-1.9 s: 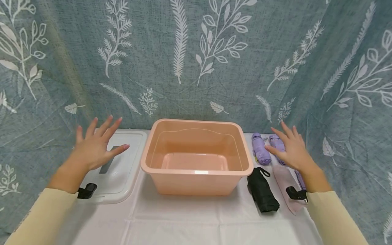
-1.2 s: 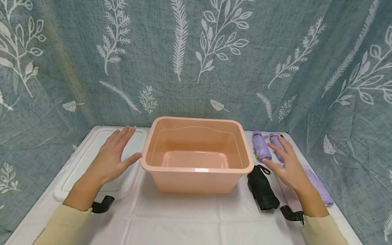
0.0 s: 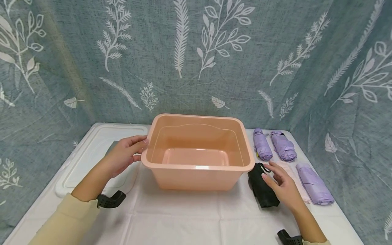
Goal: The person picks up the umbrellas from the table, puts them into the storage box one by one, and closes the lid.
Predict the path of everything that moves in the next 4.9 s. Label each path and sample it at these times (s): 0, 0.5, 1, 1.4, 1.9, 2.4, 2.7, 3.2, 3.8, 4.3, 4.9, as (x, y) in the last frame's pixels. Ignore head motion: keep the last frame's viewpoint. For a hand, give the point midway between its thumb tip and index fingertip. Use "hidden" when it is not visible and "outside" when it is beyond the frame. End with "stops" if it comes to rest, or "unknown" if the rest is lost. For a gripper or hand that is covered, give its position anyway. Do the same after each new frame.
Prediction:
right hand: (254, 168) (251, 171) (249, 173) (249, 174) (248, 175) (247, 175) stops

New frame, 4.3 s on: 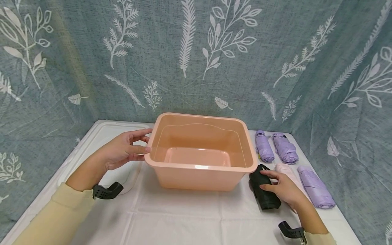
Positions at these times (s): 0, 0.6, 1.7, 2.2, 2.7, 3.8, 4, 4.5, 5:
black folded umbrella: (264, 188) (263, 188) (262, 189) (261, 188) (261, 188) (270, 167) (272, 162) (274, 151) (264, 143)
right hand: (250, 178) (247, 178) (246, 176) (245, 179) (245, 181) (258, 163) (260, 158) (263, 146) (252, 137)

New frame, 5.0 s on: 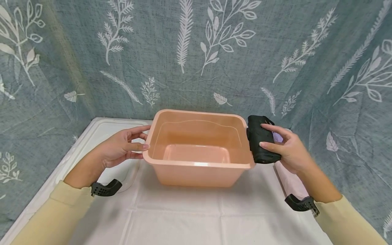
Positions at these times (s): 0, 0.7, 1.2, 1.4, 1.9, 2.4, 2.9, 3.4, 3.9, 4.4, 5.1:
black folded umbrella: (263, 140) (241, 129) (225, 124) (219, 124) (208, 122) (200, 126) (190, 136) (182, 144) (180, 150) stops
right hand: (251, 134) (229, 123) (215, 119) (208, 118) (197, 116) (189, 119) (177, 129) (170, 138) (167, 147) (168, 152) (170, 153)

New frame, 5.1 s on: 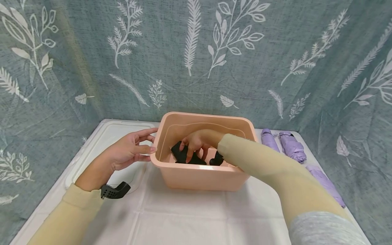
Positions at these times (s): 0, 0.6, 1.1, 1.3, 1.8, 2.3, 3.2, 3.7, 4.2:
black folded umbrella: (186, 155) (180, 156) stops
right hand: (176, 155) (172, 155) (169, 153) (169, 153) (170, 153) (169, 153) (192, 133) (217, 124) (246, 127)

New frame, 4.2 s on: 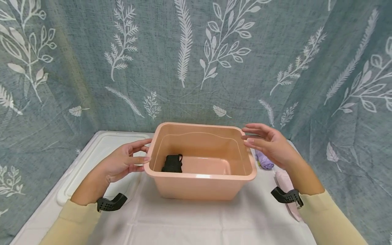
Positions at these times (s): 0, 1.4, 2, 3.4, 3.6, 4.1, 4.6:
pale pink folded umbrella: (288, 191) (288, 191) (288, 191) (288, 188) (286, 187) (282, 183) (278, 183)
right hand: (237, 134) (280, 168) (281, 176) (275, 184) (273, 184) (271, 185) (269, 181)

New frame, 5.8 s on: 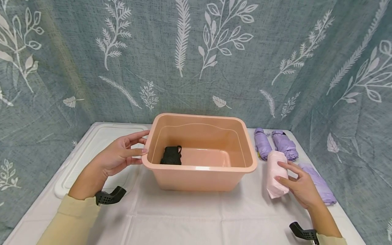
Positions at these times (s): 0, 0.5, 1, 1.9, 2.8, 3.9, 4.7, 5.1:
pale pink folded umbrella: (277, 174) (277, 166) (273, 160) (265, 149) (266, 141) (241, 130) (225, 127) (217, 130)
right hand: (266, 168) (267, 161) (264, 156) (256, 146) (257, 135) (230, 123) (213, 119) (204, 122)

